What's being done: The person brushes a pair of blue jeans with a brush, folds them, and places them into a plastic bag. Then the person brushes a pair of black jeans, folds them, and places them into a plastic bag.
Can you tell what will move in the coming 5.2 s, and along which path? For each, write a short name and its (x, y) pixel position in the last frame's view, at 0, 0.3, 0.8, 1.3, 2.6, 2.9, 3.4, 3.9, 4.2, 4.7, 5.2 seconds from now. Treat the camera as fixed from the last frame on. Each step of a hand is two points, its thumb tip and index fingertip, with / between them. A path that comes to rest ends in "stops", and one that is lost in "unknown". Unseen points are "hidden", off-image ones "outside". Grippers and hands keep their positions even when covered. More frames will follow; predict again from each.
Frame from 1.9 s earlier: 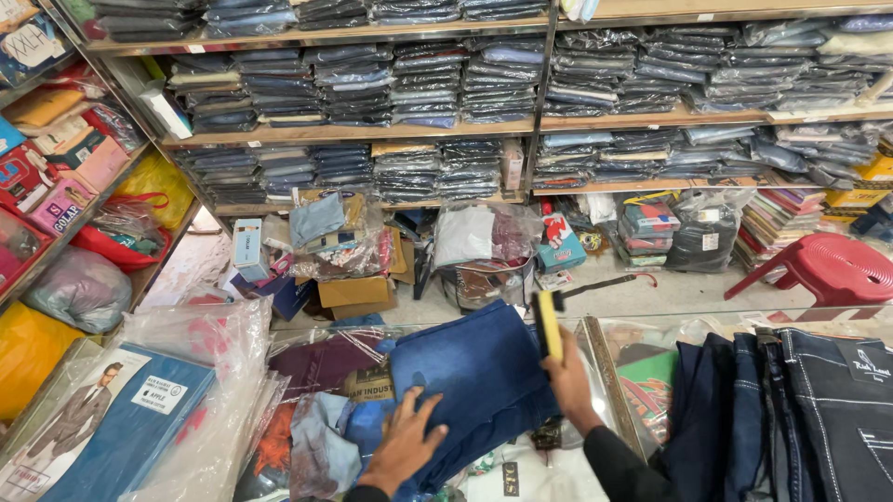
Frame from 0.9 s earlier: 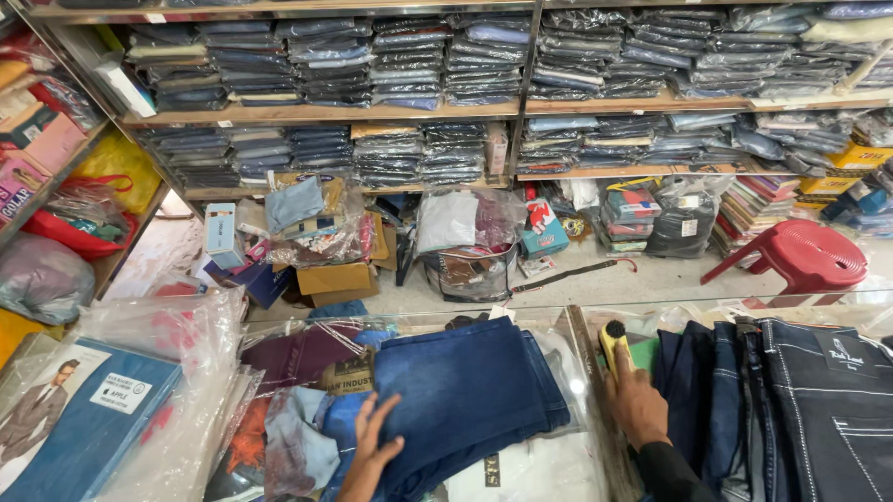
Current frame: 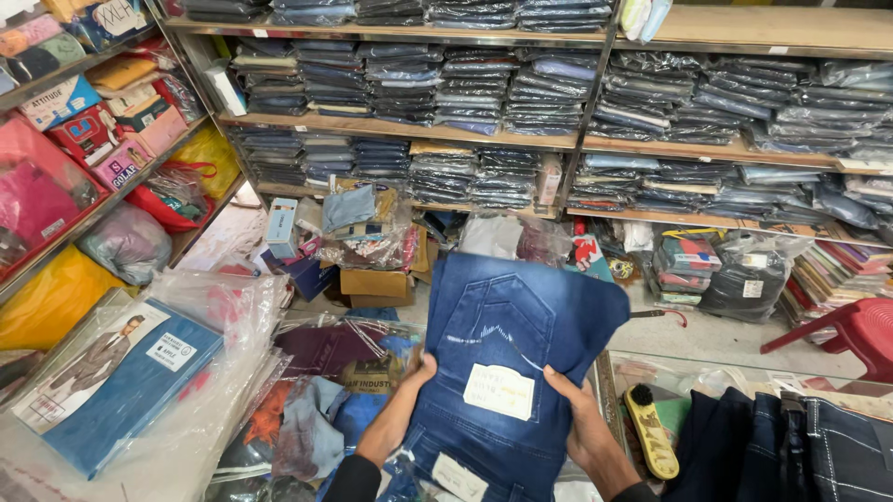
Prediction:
blue jeans: (509, 370) (484, 415) (489, 318) (458, 384) (502, 387) (629, 392) (557, 413) (474, 461) (484, 447) (465, 434) (460, 395)
clear plastic bag: (223, 356) (223, 356) (223, 356) (223, 356) (296, 333) (371, 361) (413, 360) (472, 361) (441, 369) (434, 360) (461, 336)
left hand: (436, 354)/(426, 343) (456, 461)/(448, 430) (486, 390)/(449, 332) (310, 377)/(315, 364) (348, 268)/(346, 262) (436, 332)/(433, 319) (442, 485)/(434, 444) (418, 398)/(417, 391) (384, 436)/(407, 414) (474, 470)/(481, 464) (365, 346)/(382, 333)
right hand: (550, 369)/(544, 358) (499, 441)/(547, 390) (478, 363)/(466, 340) (462, 410)/(490, 376) (519, 393)/(537, 387) (657, 404)/(641, 405) (588, 441)/(591, 427) outside/(540, 481) (531, 491)/(533, 470) (500, 472)/(498, 453) (498, 405)/(507, 391)

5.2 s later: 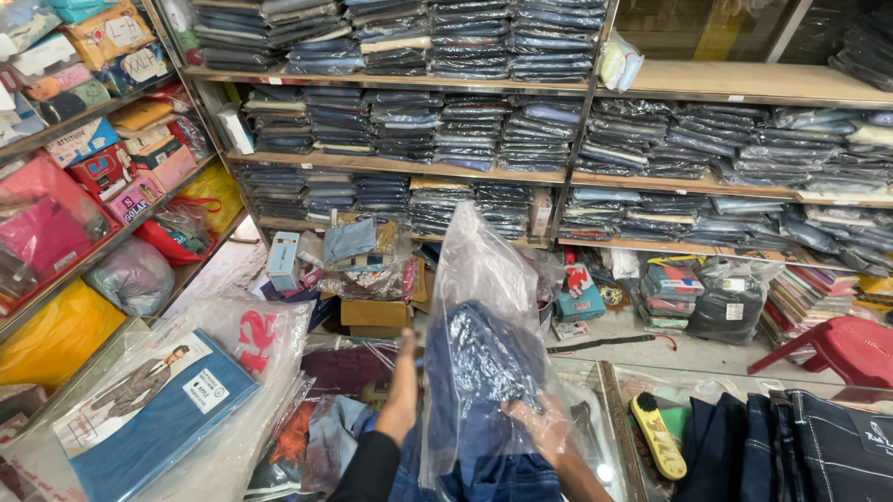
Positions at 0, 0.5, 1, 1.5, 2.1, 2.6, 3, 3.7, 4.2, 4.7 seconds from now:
blue jeans: (481, 397) (500, 387) (489, 402) (470, 386) (464, 402) (468, 389) (438, 352) (464, 408) (494, 407) (494, 407)
clear plastic bag: (481, 342) (505, 380) (491, 410) (467, 404) (467, 411) (472, 392) (446, 352) (469, 406) (497, 406) (497, 406)
light blue and maroon cloth rag: (332, 441) (332, 441) (332, 441) (332, 441) (332, 441) (332, 441) (332, 441) (387, 378) (486, 379) (489, 385)
left hand: (401, 347)/(412, 338) (427, 403)/(463, 409) (439, 487)/(444, 498) (375, 469)/(366, 452) (399, 448)/(400, 452) (418, 404)/(418, 411) (535, 348)/(538, 346) (390, 397)/(391, 387) (431, 446)/(400, 398) (456, 451)/(434, 395)
right hand: (517, 406)/(523, 396) (499, 367)/(513, 359) (482, 489)/(466, 447) outside (537, 460)/(532, 471) (466, 480)/(487, 429) (504, 410)/(500, 398) (499, 393)/(496, 376) (476, 409)/(487, 378) (484, 411)/(496, 381)

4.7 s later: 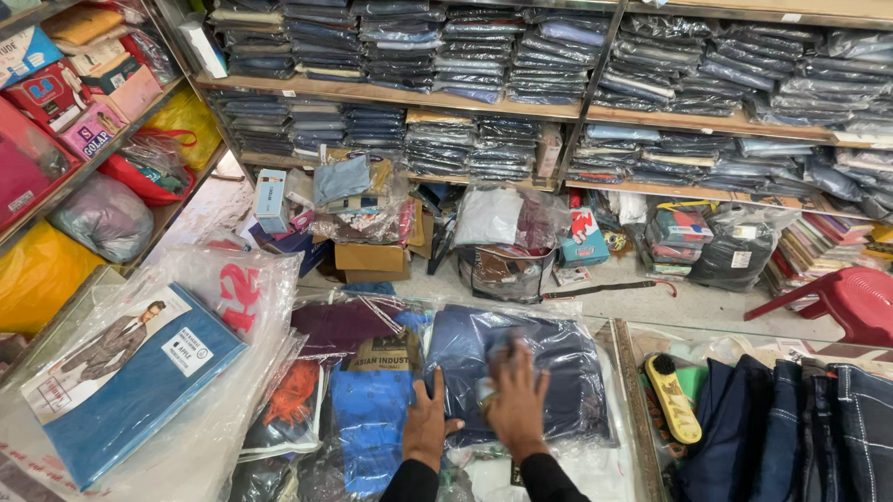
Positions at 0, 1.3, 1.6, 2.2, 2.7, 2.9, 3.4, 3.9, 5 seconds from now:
blue jeans: (511, 376) (511, 376) (511, 376) (511, 376) (498, 397) (501, 404) (500, 392) (503, 389) (495, 379)
clear plastic bag: (513, 375) (513, 375) (513, 375) (513, 375) (500, 395) (504, 401) (504, 389) (506, 386) (500, 377)
light blue and maroon cloth rag: (500, 363) (563, 372) (519, 397) (576, 351) (576, 373) (577, 379) (601, 402) (488, 397) (488, 381)
left hand: (459, 427)/(435, 368) (459, 447)/(432, 390) (462, 457)/(433, 395) (461, 467)/(434, 406) (443, 395)/(415, 383) (449, 394)/(450, 391) (405, 421)/(448, 400) (473, 453)/(425, 396) (406, 402)/(419, 353)
right hand: (491, 386)/(503, 353) (556, 390)/(573, 361) (528, 407)/(523, 369) (546, 373)/(557, 340) (581, 386)/(592, 369) (565, 384)/(569, 383) (596, 403)/(592, 381) (496, 418)/(494, 374) (514, 395)/(505, 373)

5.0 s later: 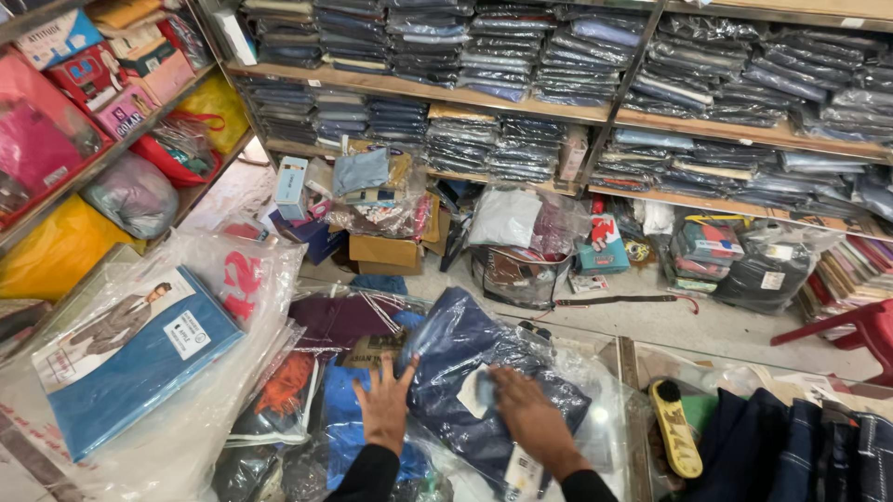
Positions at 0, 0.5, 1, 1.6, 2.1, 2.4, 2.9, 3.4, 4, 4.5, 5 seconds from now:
blue jeans: (488, 388) (469, 392) (460, 403) (466, 382) (462, 342) (419, 368) (354, 364) (353, 362) (359, 355) stops
clear plastic bag: (493, 388) (472, 396) (464, 411) (466, 386) (457, 335) (417, 357) (353, 359) (352, 358) (361, 356) stops
light blue and maroon cloth rag: (486, 388) (634, 431) (646, 436) stops
black jeans with white stitching: (876, 457) (876, 457) (876, 457) (876, 457) (876, 457) (876, 457) (876, 457) (876, 457) (876, 457) outside outside
left hand: (396, 403)/(413, 355) outside/(468, 477) outside (403, 445)/(410, 445) (413, 328)/(417, 318) (313, 367)/(350, 367) (336, 388)/(346, 385) (351, 427)/(342, 403) (507, 402)/(499, 384) (664, 439)/(660, 426) (625, 428)/(629, 423)
right hand: (504, 408)/(497, 383) (637, 430)/(635, 390) (570, 492)/(559, 480) (491, 494)/(494, 450) (508, 372)/(518, 359) (507, 321)/(501, 327) (453, 319)/(432, 322) (418, 376)/(414, 343) (727, 391)/(757, 350) (865, 482)/outside outside

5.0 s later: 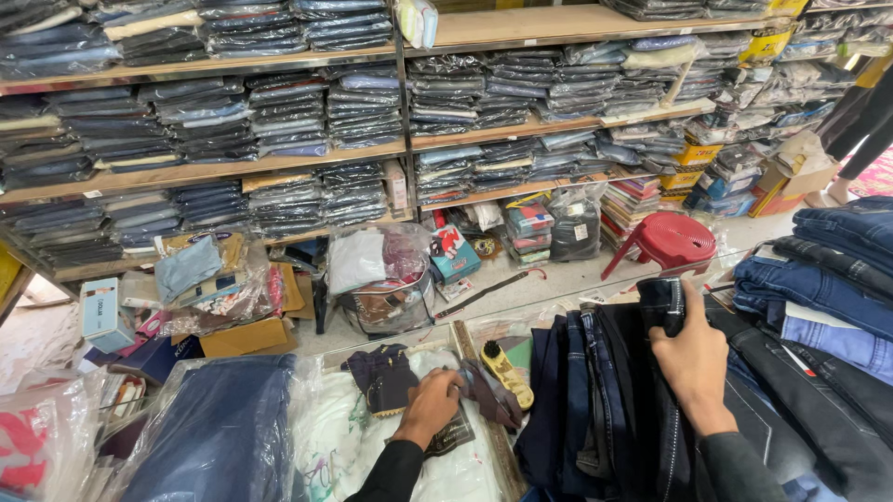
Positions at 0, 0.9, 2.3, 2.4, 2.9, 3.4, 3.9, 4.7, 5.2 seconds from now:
yellow brush: (507, 372) (507, 372) (507, 372) (507, 372) (507, 372) (506, 356) (518, 354) (406, 405) (413, 396)
black jeans with white stitching: (712, 397) (700, 406) (223, 401) (177, 413) (299, 435) (334, 452) (314, 458) stops
left hand: (454, 389)/(458, 383) (481, 374)/(485, 368) (173, 403)/(249, 371) (149, 410)/(215, 387) (97, 497)/(126, 475) outside/(130, 490) (219, 472)/(197, 442) outside/(317, 444) outside/(314, 448)
right hand: (656, 327)/(686, 279) (619, 344)/(624, 291) (328, 430)/(251, 406) (285, 437)/(229, 408) (454, 369)/(450, 357) (500, 371)/(513, 340) (512, 366)/(520, 345) (405, 429)/(389, 393) (419, 427)/(389, 399)

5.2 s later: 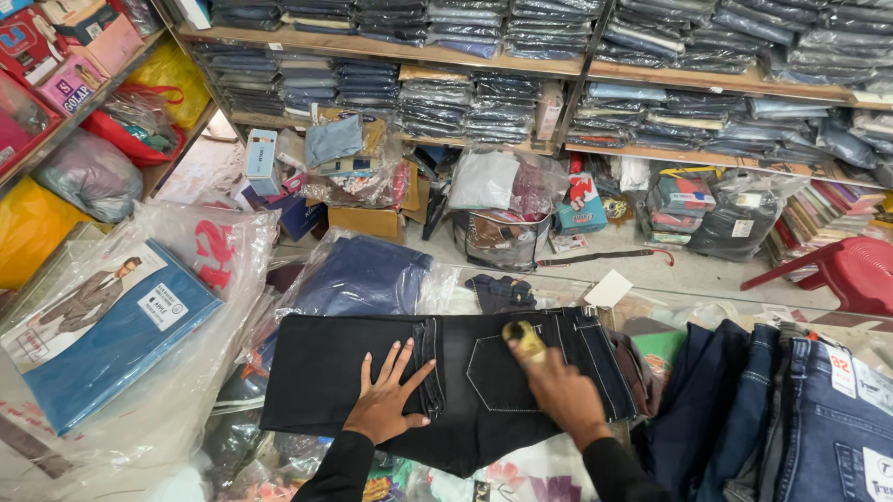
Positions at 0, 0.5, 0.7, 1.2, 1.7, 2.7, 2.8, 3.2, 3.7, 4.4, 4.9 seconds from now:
yellow brush: (527, 346) (511, 355) (589, 334) (600, 331) (573, 319) (499, 347) (489, 381) (568, 344) (353, 364) (455, 312) (462, 311)
left hand: (430, 425)/(434, 360) (429, 421)/(434, 358) (432, 421)/(437, 358) (433, 425)/(437, 361) (433, 423)/(436, 359) (433, 420)/(434, 358) (433, 420)/(434, 359) (486, 413)/(503, 351) (324, 359)/(315, 319) (326, 360)/(318, 323) (334, 339)/(327, 305)
right hand: (534, 381)/(514, 343) (523, 377)/(505, 349) (566, 348)/(577, 318) (577, 350)/(596, 324) (550, 342)/(563, 323) (505, 384)/(503, 357) (511, 404)/(509, 386) (565, 357)/(588, 333) (392, 394)/(373, 361) (464, 336)/(479, 306) (462, 326)/(480, 298)

